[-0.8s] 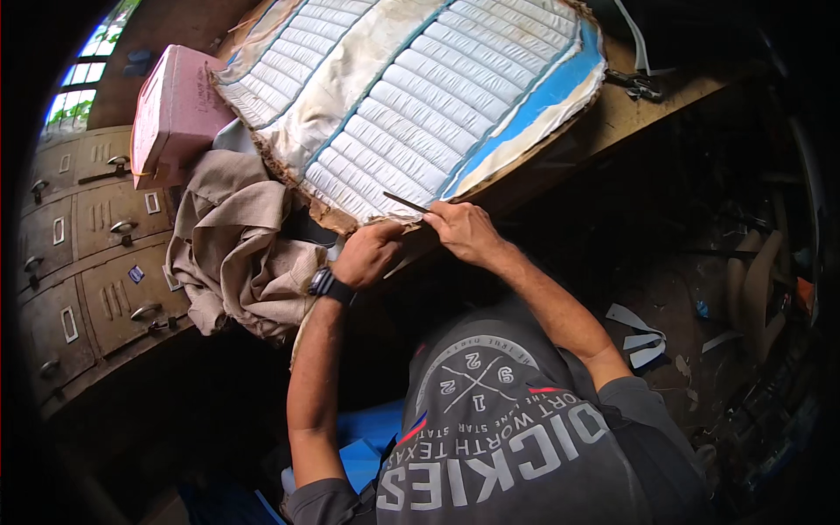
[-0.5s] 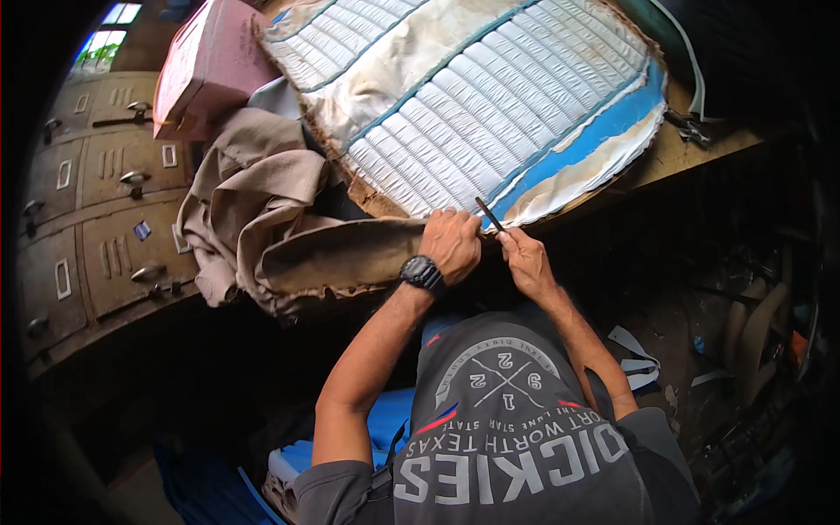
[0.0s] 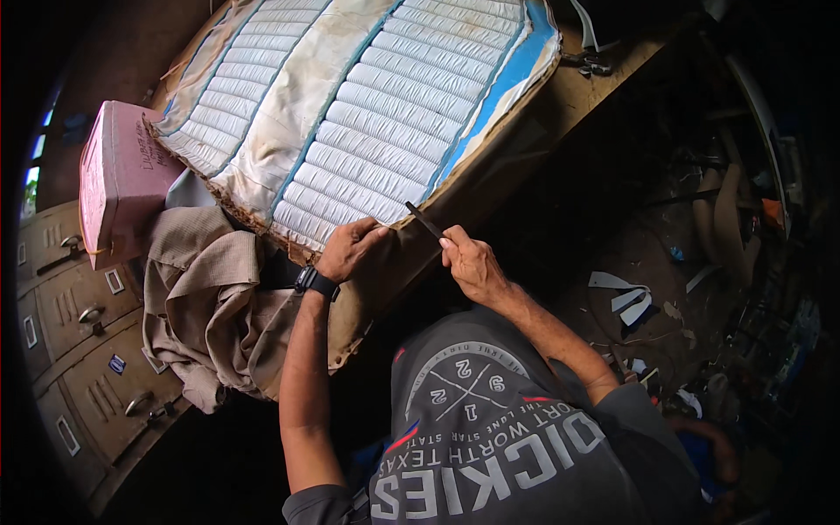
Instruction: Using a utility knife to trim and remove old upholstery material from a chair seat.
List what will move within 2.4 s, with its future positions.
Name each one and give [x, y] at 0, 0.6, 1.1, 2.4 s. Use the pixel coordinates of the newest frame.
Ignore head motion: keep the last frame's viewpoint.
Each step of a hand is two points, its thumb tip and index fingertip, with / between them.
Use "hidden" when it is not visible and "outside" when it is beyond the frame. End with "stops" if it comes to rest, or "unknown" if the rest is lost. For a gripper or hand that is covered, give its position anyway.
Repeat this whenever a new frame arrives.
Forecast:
knife with a pale wrapped handle: [437, 232] [403, 245] [400, 238] [391, 264]
left hand: [384, 231]/[375, 240] [372, 216]/[371, 229] [375, 215]/[375, 228] [368, 206]/[368, 221]
right hand: [444, 242]/[449, 245] [402, 249]/[412, 254] [398, 240]/[408, 248] [386, 258]/[395, 264]

